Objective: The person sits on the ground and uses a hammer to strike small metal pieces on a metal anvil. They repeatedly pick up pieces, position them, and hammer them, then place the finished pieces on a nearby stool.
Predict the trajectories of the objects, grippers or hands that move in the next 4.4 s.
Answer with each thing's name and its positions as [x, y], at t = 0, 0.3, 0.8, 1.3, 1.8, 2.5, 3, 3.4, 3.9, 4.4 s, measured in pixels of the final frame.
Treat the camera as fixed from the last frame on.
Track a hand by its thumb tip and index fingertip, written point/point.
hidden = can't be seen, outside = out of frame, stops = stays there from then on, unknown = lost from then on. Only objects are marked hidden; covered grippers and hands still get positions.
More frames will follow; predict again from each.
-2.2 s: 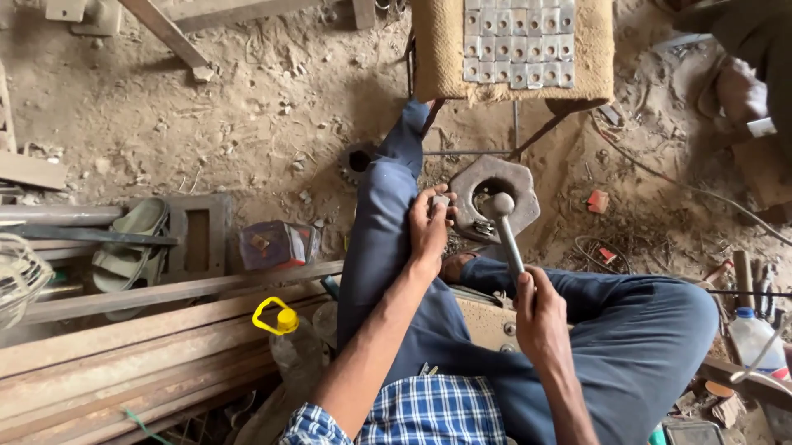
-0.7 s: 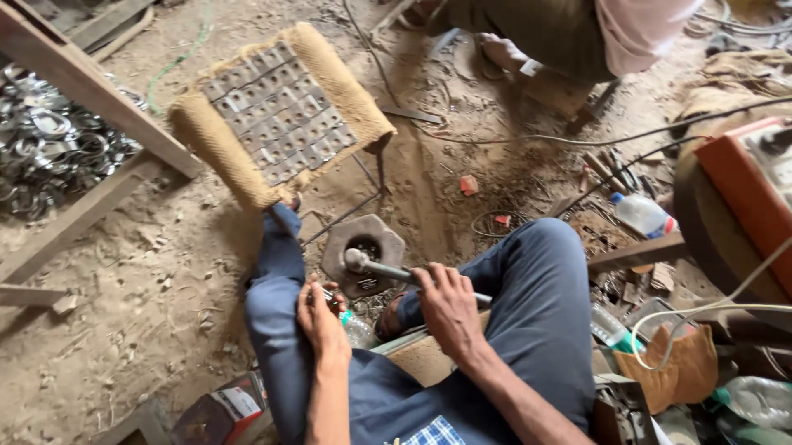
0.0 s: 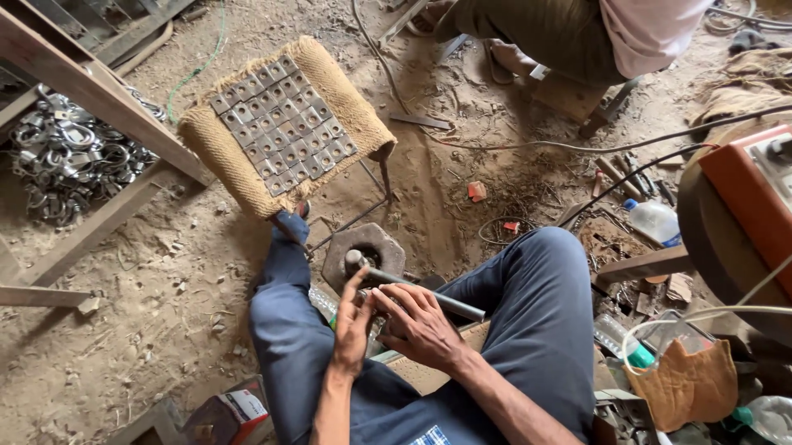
small bent metal hinge piece: [375, 319] [381, 321] [390, 324] [399, 327] [401, 325] [400, 326] [397, 329] [397, 330] [395, 328] [394, 323]
left hand: [369, 296]/[367, 268] [384, 309]/[382, 276] [389, 325]/[392, 301] [404, 335]/[404, 324] [399, 329]/[402, 320] [398, 329]/[402, 321] [396, 330]/[398, 318] [395, 330]/[398, 320] [392, 324]/[396, 311] [389, 319]/[398, 308]
right hand: [383, 337]/[379, 290] [384, 334]/[373, 297] [388, 345]/[377, 309] [401, 352]/[390, 315] [400, 347]/[394, 313] stops

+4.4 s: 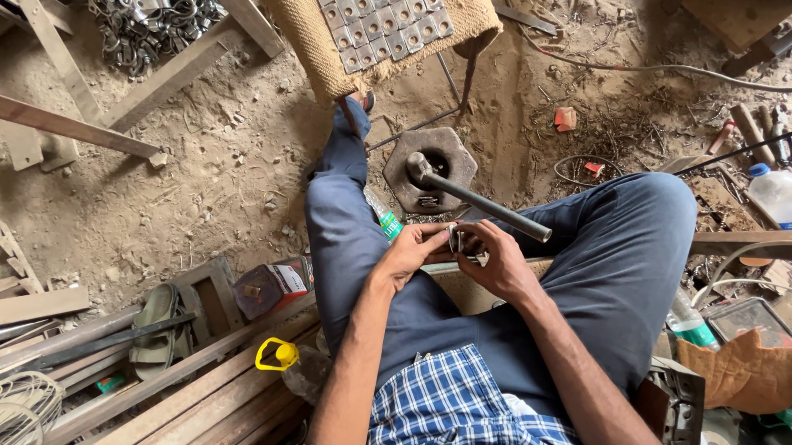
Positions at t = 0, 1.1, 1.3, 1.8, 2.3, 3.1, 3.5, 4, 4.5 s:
left hand: [447, 233]/[459, 225] [452, 241]/[453, 230] [451, 241]/[453, 230] [445, 234]/[449, 228] [445, 237]/[446, 231] [446, 238]/[446, 231] [445, 235]/[446, 230] [446, 239]/[441, 225] [447, 239]/[440, 224]

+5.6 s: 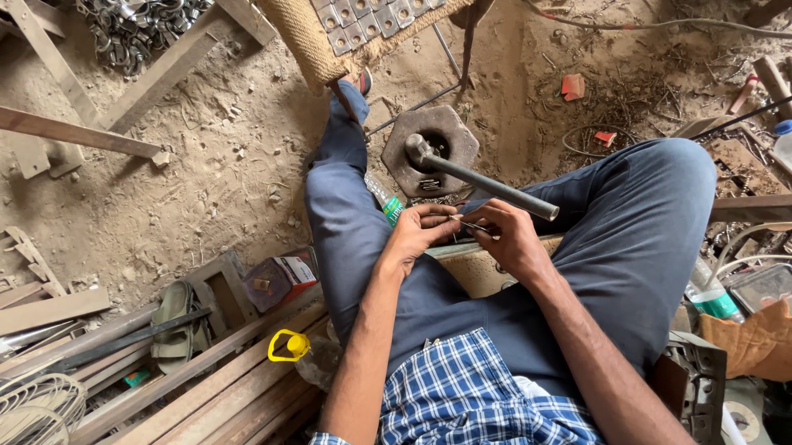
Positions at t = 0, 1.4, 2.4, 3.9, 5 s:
small metal plate with hole: [475, 226] [473, 218] [473, 224] [472, 210] [479, 210]
left hand: [457, 226]/[457, 211] [450, 216]/[451, 207] [448, 212]/[450, 209] stops
right hand: [470, 235]/[463, 217] [476, 226]/[478, 214] [469, 232]/[470, 224] [482, 211]/[481, 210] [476, 216]/[486, 219]

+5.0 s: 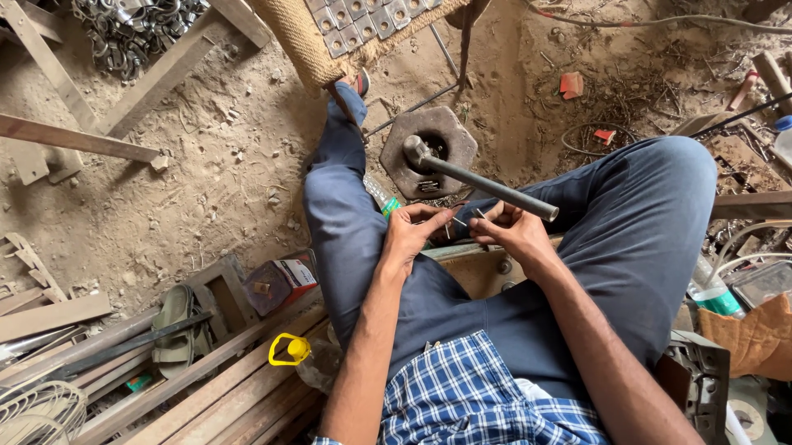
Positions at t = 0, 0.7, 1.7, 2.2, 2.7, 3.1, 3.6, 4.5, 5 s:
small metal plate with hole: [480, 214] [476, 204] [468, 215] [466, 214] [466, 210] [466, 208] [467, 209] [457, 224] [454, 222]
left hand: [449, 214]/[448, 211] [448, 214]/[448, 212] [452, 215]/[451, 211] [452, 218]/[450, 214] [451, 216]/[445, 207] [450, 216]/[441, 213] [448, 215]/[425, 224] stops
right hand: [477, 220]/[487, 223] [484, 215]/[480, 208] [473, 221]/[463, 217] [472, 221]/[463, 216] [471, 221]/[467, 203] [471, 218]/[468, 203] [468, 220]/[467, 204] [459, 227]/[457, 215] [457, 232]/[455, 215]

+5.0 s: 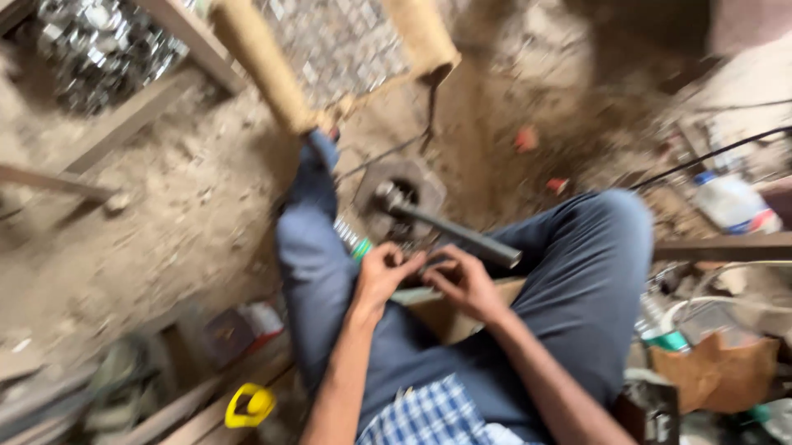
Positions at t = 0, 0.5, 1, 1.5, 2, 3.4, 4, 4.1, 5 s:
small metal plate with hole: [426, 267] [424, 266] [426, 264] [427, 263] [426, 264] [436, 254] stops
left hand: [421, 259]/[399, 265] [420, 259]/[399, 263] [418, 257]/[398, 262] [419, 257]/[399, 262] [421, 256]/[415, 256] [422, 265]/[421, 255] [425, 271]/[426, 261] [427, 272]/[427, 261] [423, 265]/[415, 239]
right hand: [429, 276]/[427, 260] [425, 275]/[423, 257] [426, 273]/[425, 256] [427, 270]/[426, 253] [429, 269]/[427, 255] [434, 267]/[432, 258] [435, 263]/[437, 247] [435, 260]/[438, 248] [440, 260]/[440, 241]

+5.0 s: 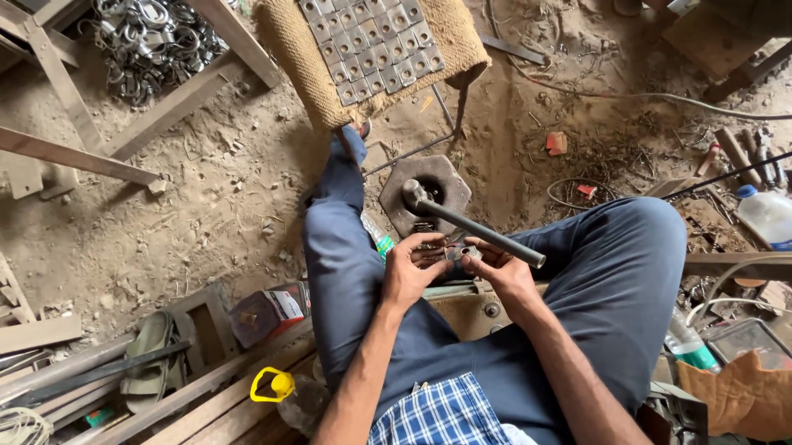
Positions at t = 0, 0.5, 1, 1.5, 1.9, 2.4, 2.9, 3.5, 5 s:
left hand: [449, 263]/[443, 237] [453, 265]/[450, 250] [452, 264]/[450, 254] [454, 265]/[448, 256] [451, 266]/[447, 247] [453, 267]/[447, 234] [458, 269]/[439, 219] [458, 268]/[439, 220] [435, 251]/[432, 244]
right hand: [467, 260]/[467, 241] [464, 262]/[466, 243] [462, 263]/[464, 242] [467, 261]/[465, 244] [468, 252]/[464, 255] [480, 248]/[477, 254] [479, 250]/[477, 252] [477, 249]/[474, 256] [472, 254]/[462, 243]

